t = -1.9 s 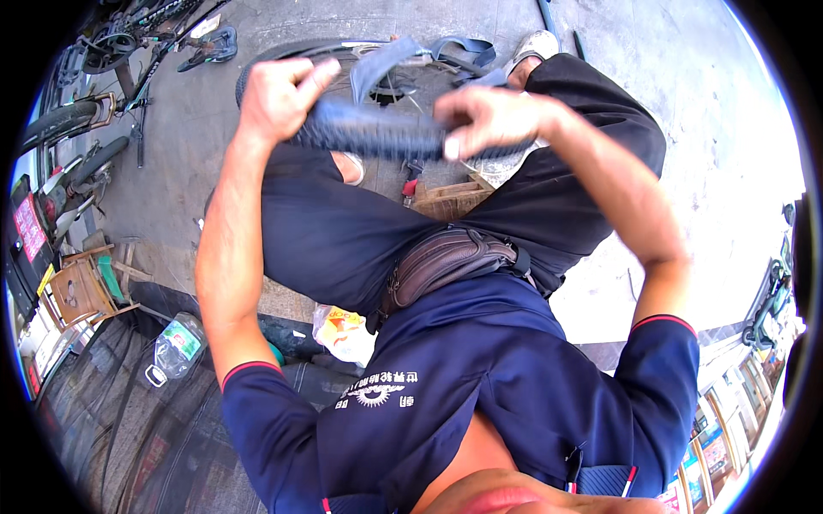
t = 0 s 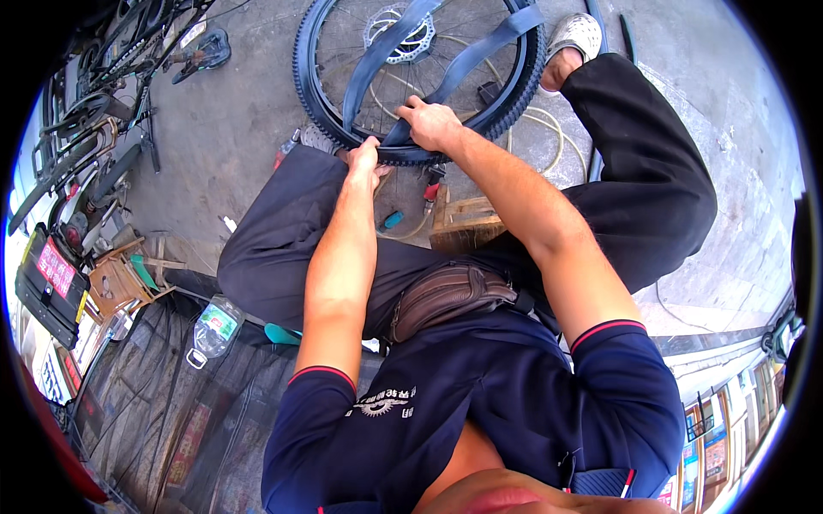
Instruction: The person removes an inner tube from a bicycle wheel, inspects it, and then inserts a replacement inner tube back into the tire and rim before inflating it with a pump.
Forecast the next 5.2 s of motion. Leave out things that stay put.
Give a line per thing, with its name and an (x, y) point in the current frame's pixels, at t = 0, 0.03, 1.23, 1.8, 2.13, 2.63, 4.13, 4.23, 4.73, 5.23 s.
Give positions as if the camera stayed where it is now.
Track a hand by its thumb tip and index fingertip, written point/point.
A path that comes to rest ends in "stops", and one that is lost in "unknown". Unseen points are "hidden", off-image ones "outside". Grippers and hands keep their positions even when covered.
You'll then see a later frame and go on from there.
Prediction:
flat dark rubber inner tube: (453, 75) (456, 75) (460, 98) (455, 102) (482, 101) (480, 99) (471, 100) (473, 100) (460, 101) (443, 90)
left hand: (371, 141)/(369, 145) (371, 141)/(370, 145) (357, 136)/(346, 130) (365, 141)/(357, 145) (402, 146)/(385, 162) (373, 138)/(364, 157) (417, 171)/(413, 142) (416, 170)/(411, 145) (407, 162)/(392, 142) (432, 177)/(422, 139)
right hand: (415, 132)/(400, 115) (416, 133)/(402, 118) (392, 151)/(380, 148) (391, 145)/(376, 122) (441, 129)/(434, 117) (427, 161)/(416, 141) (422, 174)/(421, 145) (424, 174)/(426, 146) (471, 161)/(480, 133) (508, 122)/(503, 112)

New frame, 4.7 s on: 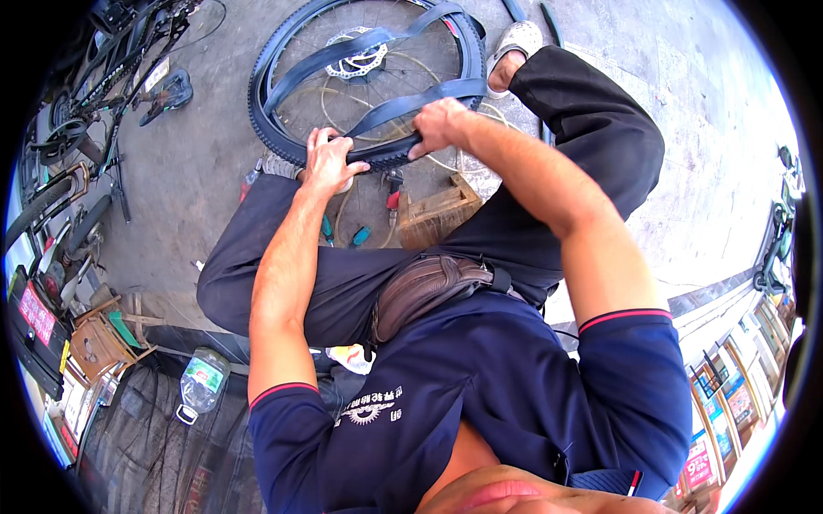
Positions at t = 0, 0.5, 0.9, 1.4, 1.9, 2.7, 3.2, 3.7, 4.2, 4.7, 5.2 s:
bicycle wheel with knobby tire and disc rotor: (366, 72) (371, 77) (359, 81) (354, 84) (355, 89) stops
flat dark rubber inner tube: (405, 104) (389, 97) (385, 102) (346, 72) (378, 122) (409, 131) (406, 124) (411, 119) (403, 84) (407, 92) (418, 99)
left hand: (364, 169)/(348, 153) (390, 179)/(375, 146) (397, 170)/(381, 147) (384, 178)/(371, 157) (360, 195)/(359, 165) (362, 191)/(361, 167) (367, 178)/(362, 164) (380, 178)/(368, 158) (380, 190)/(369, 170) (380, 192)/(367, 170) (369, 205)/(357, 188)
right hand: (424, 158)/(428, 131) (451, 115)/(446, 108) (463, 98)/(460, 75) (389, 52)/(385, 48) (326, 141)/(319, 135) (295, 179)/(292, 169) (285, 164)/(279, 160) (269, 162)/(266, 169) (346, 152)/(344, 151) (406, 150)/(395, 153) (411, 158)/(398, 159)

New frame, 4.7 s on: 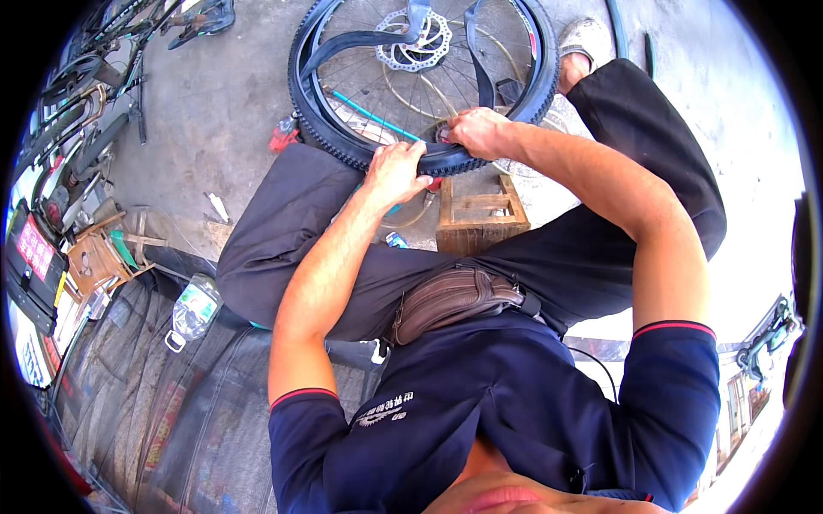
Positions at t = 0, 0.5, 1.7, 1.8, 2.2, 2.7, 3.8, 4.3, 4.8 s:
flat dark rubber inner tube: (484, 84) (493, 93) (491, 85) (492, 91) (491, 92) (510, 82) (526, 42) (521, 34) (524, 24)
left hand: (427, 183)/(419, 155) (412, 192)/(401, 169) (449, 188)/(441, 163) (456, 180)/(447, 155) (463, 157)/(458, 146) (481, 154)/(472, 154) (524, 156)/(515, 136) (532, 156)/(523, 126) (543, 152)/(526, 110)
right hand: (466, 145)/(452, 144) (469, 155)/(454, 150) (479, 154)/(473, 141) (518, 142)/(505, 127) (520, 133)/(513, 126) (528, 151)/(508, 139) (552, 96)/(526, 88) (547, 76)/(522, 67) (544, 72)/(526, 62)

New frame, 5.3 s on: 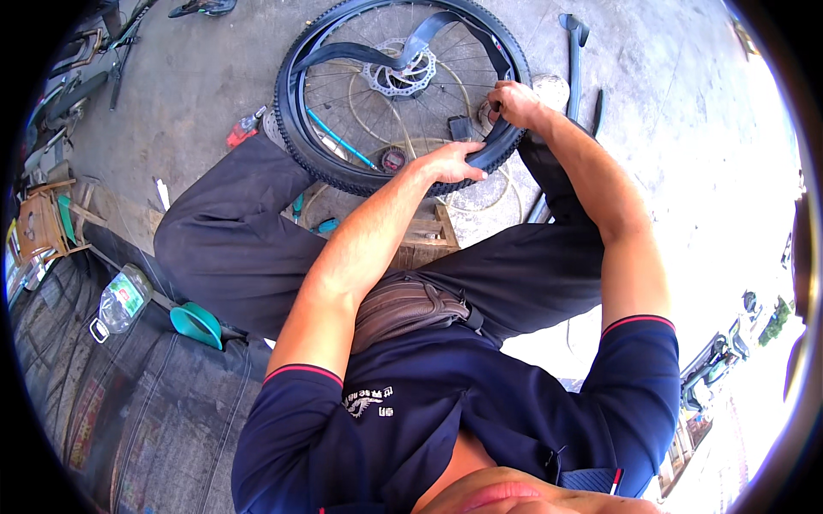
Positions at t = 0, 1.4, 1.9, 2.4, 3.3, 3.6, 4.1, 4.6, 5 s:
bicycle wheel with knobby tire and disc rotor: (403, 90) (412, 90) (415, 90) (418, 89) (411, 66) (397, 62) (403, 59) (402, 61) (405, 65)
flat dark rubber inner tube: (447, 23) (445, 26) (445, 27) (437, 24) (448, 28) (455, 50) (451, 59) (450, 58) (458, 61)
left hand: (483, 181)/(483, 147) (502, 177)/(493, 159) (513, 174)/(503, 153) (512, 165)/(502, 153) (434, 172)/(439, 155) (332, 140)/(341, 127) (391, 167)/(393, 143) (393, 172)/(397, 149) (392, 176)/(393, 157)
right hand: (500, 117)/(496, 109) (531, 112)/(517, 109) (524, 108)/(520, 103) (517, 101)/(514, 100) (506, 113)/(515, 108) (448, 158)/(436, 141) (426, 137)/(419, 124) (461, 126)/(458, 125) (462, 129)/(457, 128)

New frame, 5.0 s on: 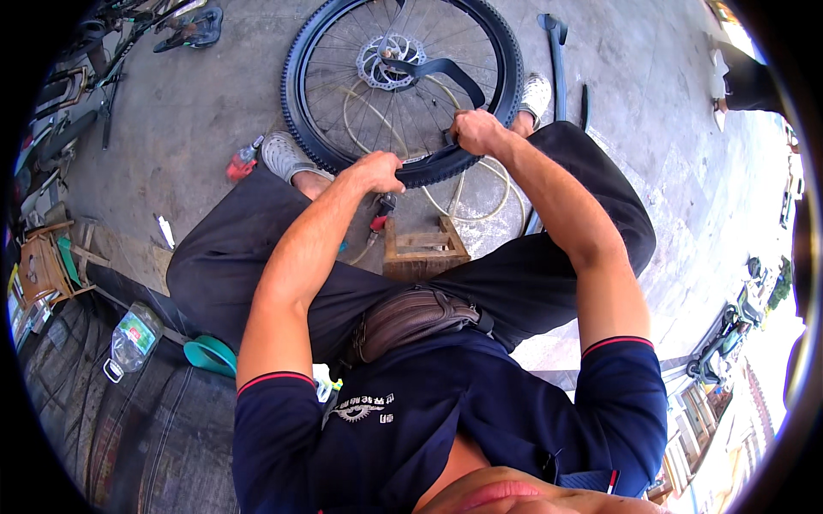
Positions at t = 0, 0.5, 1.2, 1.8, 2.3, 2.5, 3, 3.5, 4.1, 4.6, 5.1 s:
bicycle wheel with knobby tire and disc rotor: (401, 80) (402, 87) (400, 101) stops
flat dark rubber inner tube: (453, 71) (444, 97) (426, 114) (426, 117) (424, 124) (423, 125) (426, 117) (429, 117) (426, 111) (507, 86) (477, 123)
left hand: (400, 190)/(399, 171) (417, 200)/(412, 185) (328, 196)/(317, 163) (313, 184)/(306, 149) (302, 182)/(297, 150) (321, 184)/(315, 165) (407, 190)/(405, 184) (420, 192)/(422, 186) (444, 200)/(443, 186) (452, 192)/(449, 178) (454, 204)/(451, 182)
right hand: (463, 137)/(458, 137) (457, 141)/(464, 135) (454, 166)/(444, 167) (450, 174)/(442, 173) (450, 175)/(434, 177) (448, 177)/(433, 177) (445, 163)/(439, 161) (443, 167)/(441, 165) (413, 112)/(425, 90) (518, 100)/(529, 85) (496, 157)/(484, 152)

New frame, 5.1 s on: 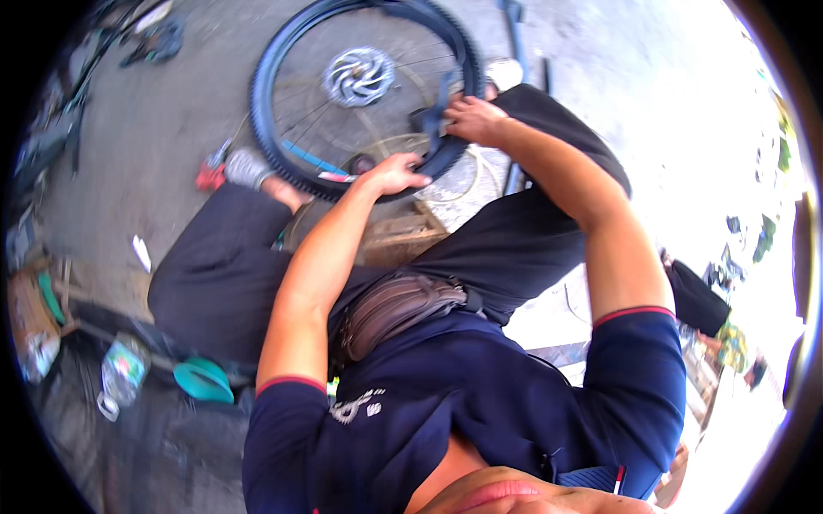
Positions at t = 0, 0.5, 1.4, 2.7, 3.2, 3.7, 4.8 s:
bicycle wheel with knobby tire and disc rotor: (366, 93) (365, 92) (365, 90) (360, 92) (363, 92) (364, 93) (353, 81)
flat dark rubber inner tube: (441, 103) (429, 116) (434, 109) (413, 77) (414, 75) (421, 71) (438, 74)
left hand: (428, 184)/(421, 165) (362, 193)/(363, 173) (361, 194)/(358, 183) (399, 189)/(381, 187) (410, 192)/(397, 184) (439, 179)/(423, 167) (318, 191)/(314, 169)
right hand: (464, 133)/(451, 131) (418, 148)/(420, 141) (396, 159)/(395, 147) (420, 124)/(414, 115) (434, 132)/(429, 131) (441, 133)/(444, 133) (423, 115)/(415, 112)

